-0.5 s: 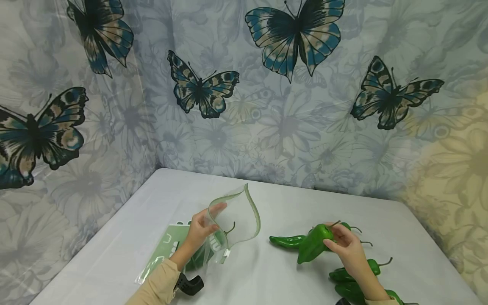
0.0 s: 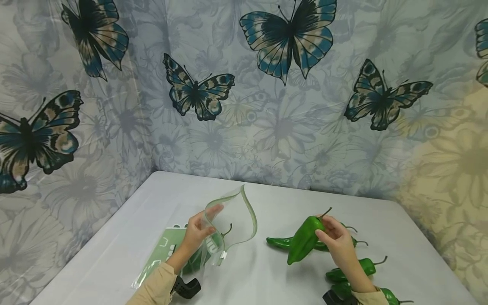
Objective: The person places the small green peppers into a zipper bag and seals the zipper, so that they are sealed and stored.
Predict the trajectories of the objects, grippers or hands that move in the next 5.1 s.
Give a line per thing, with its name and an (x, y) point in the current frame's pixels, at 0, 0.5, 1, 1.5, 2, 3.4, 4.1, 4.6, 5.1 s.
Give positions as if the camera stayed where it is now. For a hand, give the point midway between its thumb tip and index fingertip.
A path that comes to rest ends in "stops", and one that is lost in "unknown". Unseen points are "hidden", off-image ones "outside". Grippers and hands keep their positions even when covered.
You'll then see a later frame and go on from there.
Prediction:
bright green pepper: (305, 239) (288, 222) (267, 221) (249, 229) (240, 233) (234, 235) (231, 234) (228, 237) (224, 244)
right hand: (323, 225) (312, 213) (291, 215) (270, 220) (258, 227) (250, 231) (244, 229) (242, 231) (235, 236)

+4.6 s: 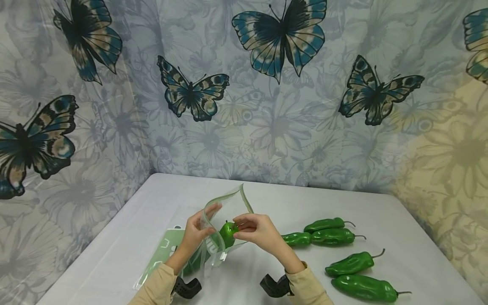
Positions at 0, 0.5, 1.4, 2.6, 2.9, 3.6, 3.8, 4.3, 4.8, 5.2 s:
slender green pepper: (292, 240) (292, 240) (292, 240) (291, 244) (288, 243) (289, 242) (290, 240) (302, 233) (299, 231) (297, 228)
right hand: (240, 229) (233, 234) (283, 221) (312, 239) (310, 243) (311, 233) (311, 231) (317, 223) stops

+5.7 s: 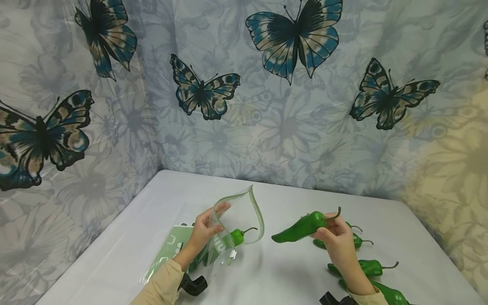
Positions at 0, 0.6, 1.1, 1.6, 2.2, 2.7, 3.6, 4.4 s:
slender green pepper: (302, 227) (285, 216) (273, 209) (266, 210) (253, 213) (250, 214) (248, 219) (244, 225)
right hand: (325, 224) (308, 215) (293, 211) (284, 213) (270, 211) (265, 213) (260, 215) (255, 221)

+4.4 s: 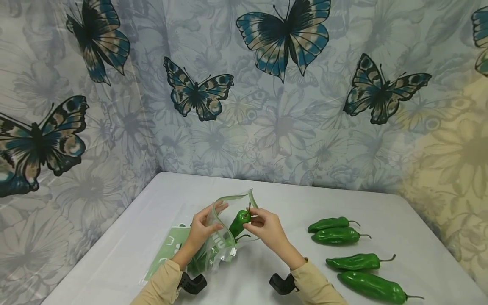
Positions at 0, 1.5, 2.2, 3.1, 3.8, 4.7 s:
slender green pepper: (239, 223) (231, 228) stops
left hand: (228, 214) (224, 210) (223, 210) (219, 208) stops
right hand: (251, 218) (251, 218) (293, 213) (366, 243) (390, 270) (405, 281)

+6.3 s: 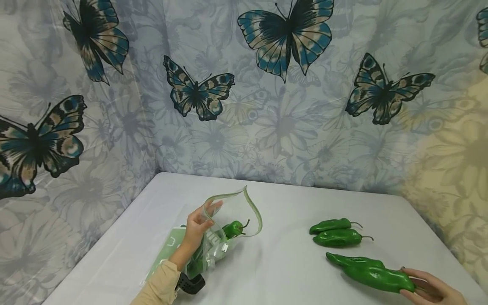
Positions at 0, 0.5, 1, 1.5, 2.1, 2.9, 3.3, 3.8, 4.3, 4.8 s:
large green pepper: (378, 277) (369, 271) (361, 266) (332, 250) (324, 235) (296, 218) (284, 213) (275, 214) (254, 218) (244, 223)
right hand: (408, 277) (399, 276) (387, 263) (355, 245) (342, 226) (314, 212) (305, 207) (295, 208) (275, 212) (265, 215)

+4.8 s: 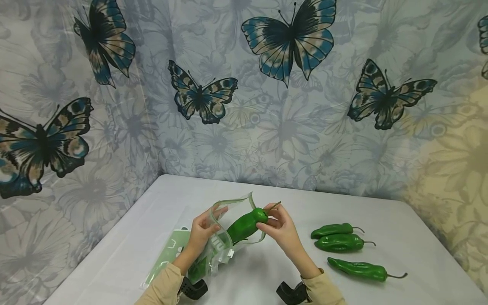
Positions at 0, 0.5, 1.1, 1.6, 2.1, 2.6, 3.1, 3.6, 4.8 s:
large green pepper: (246, 225) (242, 228) (240, 230) (238, 234) (226, 232) stops
right hand: (267, 218) (261, 223) (259, 226) (257, 228) (255, 228) (270, 225) (309, 229) (361, 251) (385, 276)

